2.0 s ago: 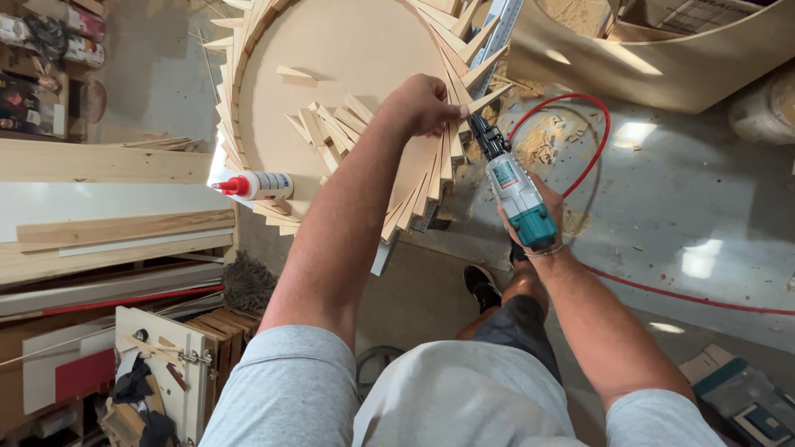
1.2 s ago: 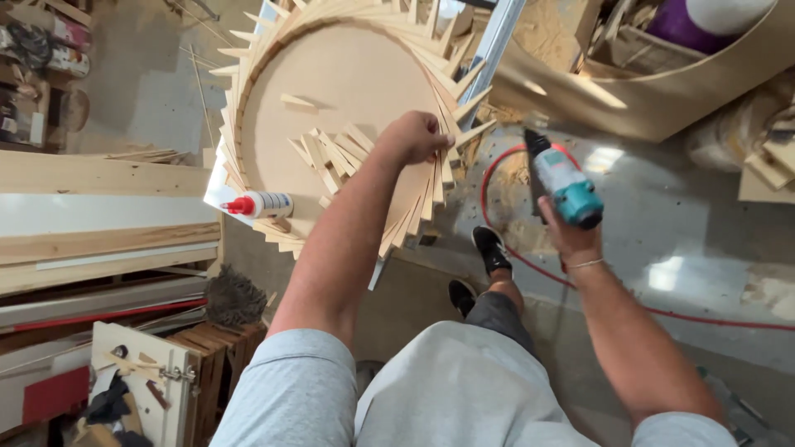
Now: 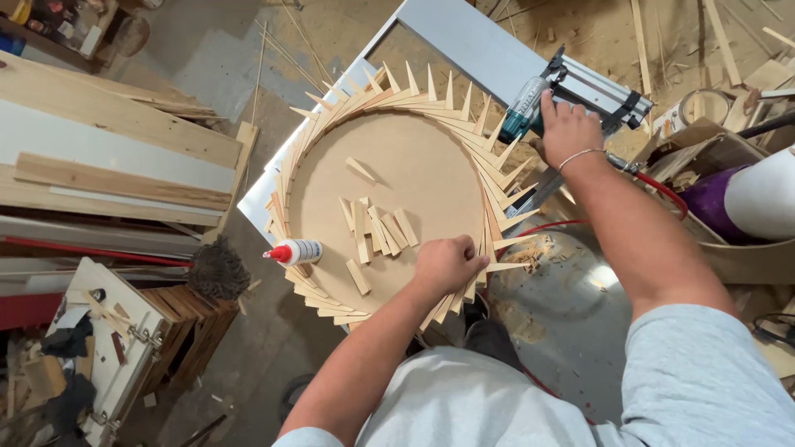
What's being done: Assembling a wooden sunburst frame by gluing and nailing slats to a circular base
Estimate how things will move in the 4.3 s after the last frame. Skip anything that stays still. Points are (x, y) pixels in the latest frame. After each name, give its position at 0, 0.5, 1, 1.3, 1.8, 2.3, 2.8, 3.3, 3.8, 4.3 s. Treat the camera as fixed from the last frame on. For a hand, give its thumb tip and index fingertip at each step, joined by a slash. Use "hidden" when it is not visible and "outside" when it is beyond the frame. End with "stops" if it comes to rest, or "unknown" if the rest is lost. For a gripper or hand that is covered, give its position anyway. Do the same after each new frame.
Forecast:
teal and silver pneumatic nail gun: (553, 106) (548, 107) (552, 132) stops
round wooden sunburst frame: (388, 206) (388, 206) (388, 206) (388, 206) (380, 209) (380, 210) (363, 221) stops
left hand: (487, 263)/(467, 262) (379, 313)/(374, 319) (290, 314)/(293, 322) (293, 303)/(292, 309) (306, 289)/(313, 284) (308, 283)/(313, 278) (308, 315)/(316, 318) (383, 339)/(376, 337) (449, 314)/(436, 285) (450, 317)/(437, 285)
right hand: (530, 142)/(547, 93) (534, 125)/(553, 107) (502, 128)/(507, 139) (490, 116)/(496, 126) (563, 225)/(548, 227) (526, 279)/(483, 284) (525, 263)/(479, 254) (512, 256)/(474, 248) (494, 258)/(473, 247) (511, 253)/(472, 243)

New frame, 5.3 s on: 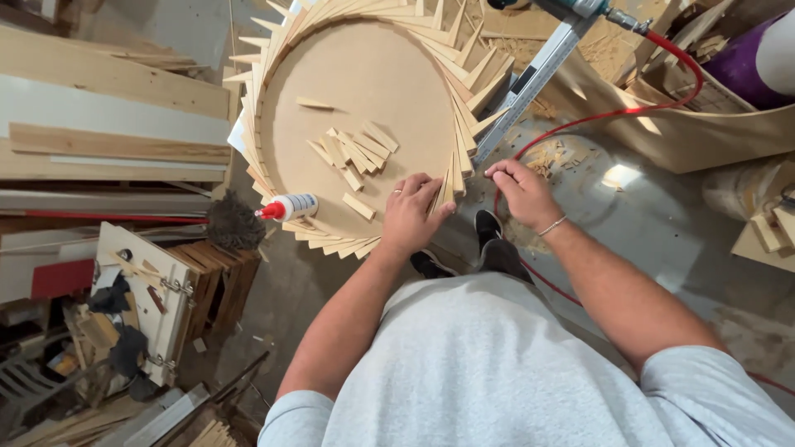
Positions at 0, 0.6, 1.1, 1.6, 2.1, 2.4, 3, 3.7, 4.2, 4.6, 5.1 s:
tapered wooden slat: (359, 206) (359, 206) (359, 206) (359, 206) (359, 206) (359, 206) (360, 209) (435, 197) (490, 181) (489, 154) (484, 148)
left hand: (454, 207)/(441, 180) (453, 209)/(442, 180) (455, 210)/(444, 180) (456, 210)/(445, 181) (460, 215)/(448, 182) (435, 214)/(427, 193) (358, 226)/(365, 206) (429, 208)/(424, 198) (461, 211)/(458, 204) (456, 165)/(445, 154) (463, 154)/(453, 149)
right hand: (495, 172)/(486, 169) (492, 169)/(482, 164) (483, 156)/(484, 159) (494, 162)/(493, 159) (547, 155)/(555, 160) (532, 166)/(526, 154) (505, 169)/(516, 189) (485, 194)/(486, 217) (504, 179)/(503, 176) (500, 146)/(506, 147) (492, 138)/(499, 140)

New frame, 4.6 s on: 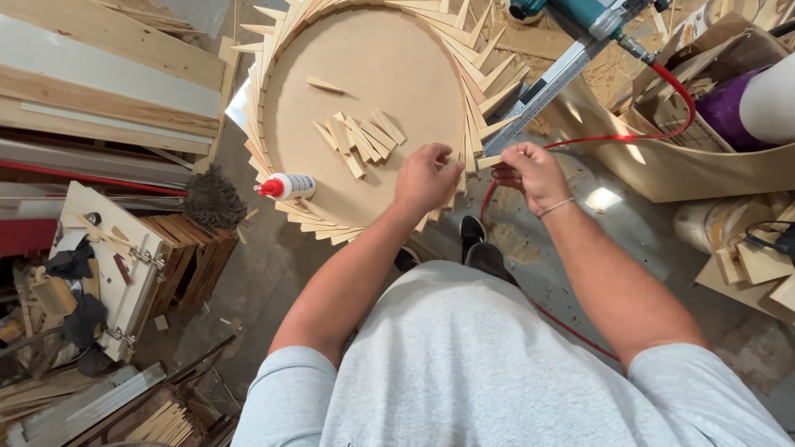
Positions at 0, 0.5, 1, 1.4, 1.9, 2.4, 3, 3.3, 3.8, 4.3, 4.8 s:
teal and silver pneumatic nail gun: (574, 12) (574, 12) (574, 12) (574, 12) (574, 12) (574, 12) (574, 12) outside (548, 117) (539, 234) (502, 235)
left hand: (462, 166)/(451, 154) (470, 156)/(460, 150) (477, 157)/(458, 154) (475, 155)/(456, 153) (471, 154)/(456, 154) (473, 159)/(456, 151) (475, 161)/(456, 156) (478, 158)/(455, 155) (474, 165)/(457, 160) stops
right hand: (504, 154)/(509, 155) (497, 145)/(503, 148) (490, 152)/(492, 158) (481, 152)/(479, 161) (482, 152)/(482, 161) (482, 154)/(479, 158) (585, 79)/(595, 103) (541, 21)/outside (649, 26)/(669, 25) (541, 225)/(537, 209) (488, 229)/(497, 220)

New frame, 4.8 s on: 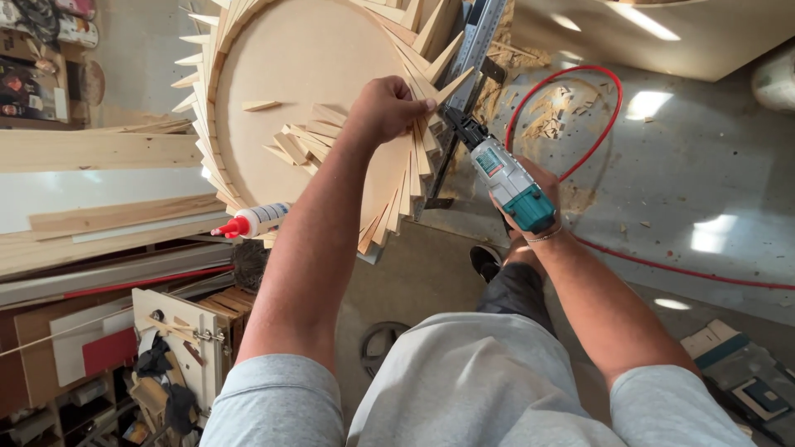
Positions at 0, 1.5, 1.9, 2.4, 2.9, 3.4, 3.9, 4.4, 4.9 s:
teal and silver pneumatic nail gun: (504, 176) (578, 113) outside outside outside outside stops
tapered wooden slat: (452, 87) (449, 84) (441, 73) (422, 40) stops
tapered wooden slat: (337, 115) (337, 115) (337, 115) (337, 115) (337, 115) (337, 115) (337, 115) (340, 87) (421, 64)
left hand: (433, 106)/(402, 107) (434, 102)/(417, 112) (436, 89)/(412, 109) (415, 84)/(414, 107) (421, 89)/(415, 107) (378, 162)/(374, 167) (402, 242)/(372, 225) (398, 252)/(366, 234) (408, 239)/(376, 228)
right hand: (493, 179)/(498, 164) (561, 140)/(576, 145) outside outside outside outside (340, 120)/(328, 111) (348, 90)/(335, 77) (416, 49)/(410, 43)

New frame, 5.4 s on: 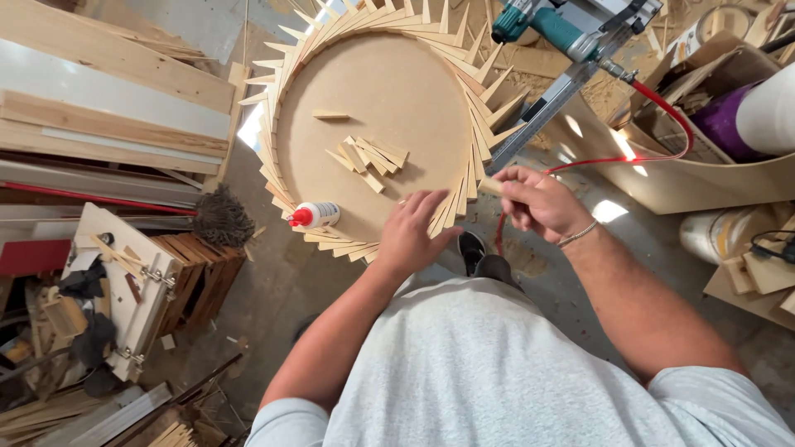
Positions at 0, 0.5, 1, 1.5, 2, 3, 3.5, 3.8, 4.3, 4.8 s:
teal and silver pneumatic nail gun: (547, 22) (547, 22) (547, 22) (547, 22) (547, 22) (547, 22) (547, 22) (547, 22) (542, 16) outside
tapered wooden slat: (494, 187) (494, 198) (511, 184) (500, 162) (505, 157) stops
left hand: (464, 233)/(446, 191) (488, 209)/(487, 189) (483, 192)/(489, 185) (473, 166)/(463, 154) (486, 165)/(468, 158) (486, 165)/(464, 163) stops
right hand: (505, 184)/(497, 178) (509, 198)/(495, 195) (507, 186)/(503, 185) (498, 159)/(502, 165) (499, 156)/(502, 168) (493, 160)/(493, 170) (502, 161)/(492, 169) (534, 171)/(527, 172) (541, 51)/(566, 22) (555, 31)/outside

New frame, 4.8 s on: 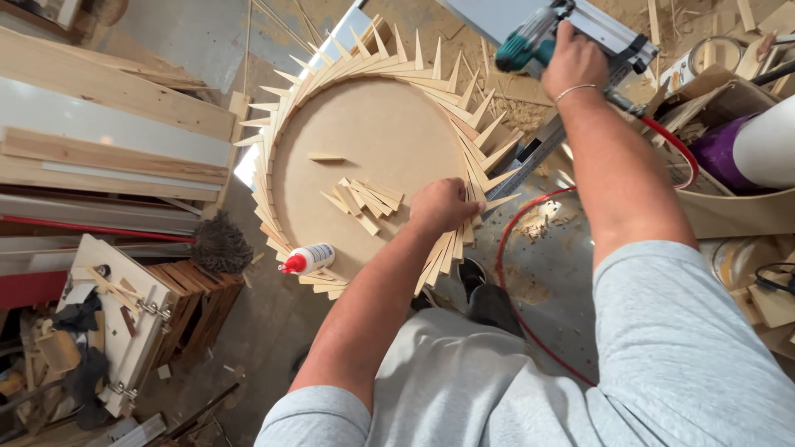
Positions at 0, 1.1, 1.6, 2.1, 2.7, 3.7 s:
teal and silver pneumatic nail gun: (542, 41) (518, 289) (520, 288) (522, 287) (592, 256) (564, 76)
right hand: (548, 71)/(566, 36) (499, 282)/(512, 275) (499, 268)/(509, 265) (507, 269)/(512, 270) (558, 256)/(580, 258) (565, 102)/(576, 49)

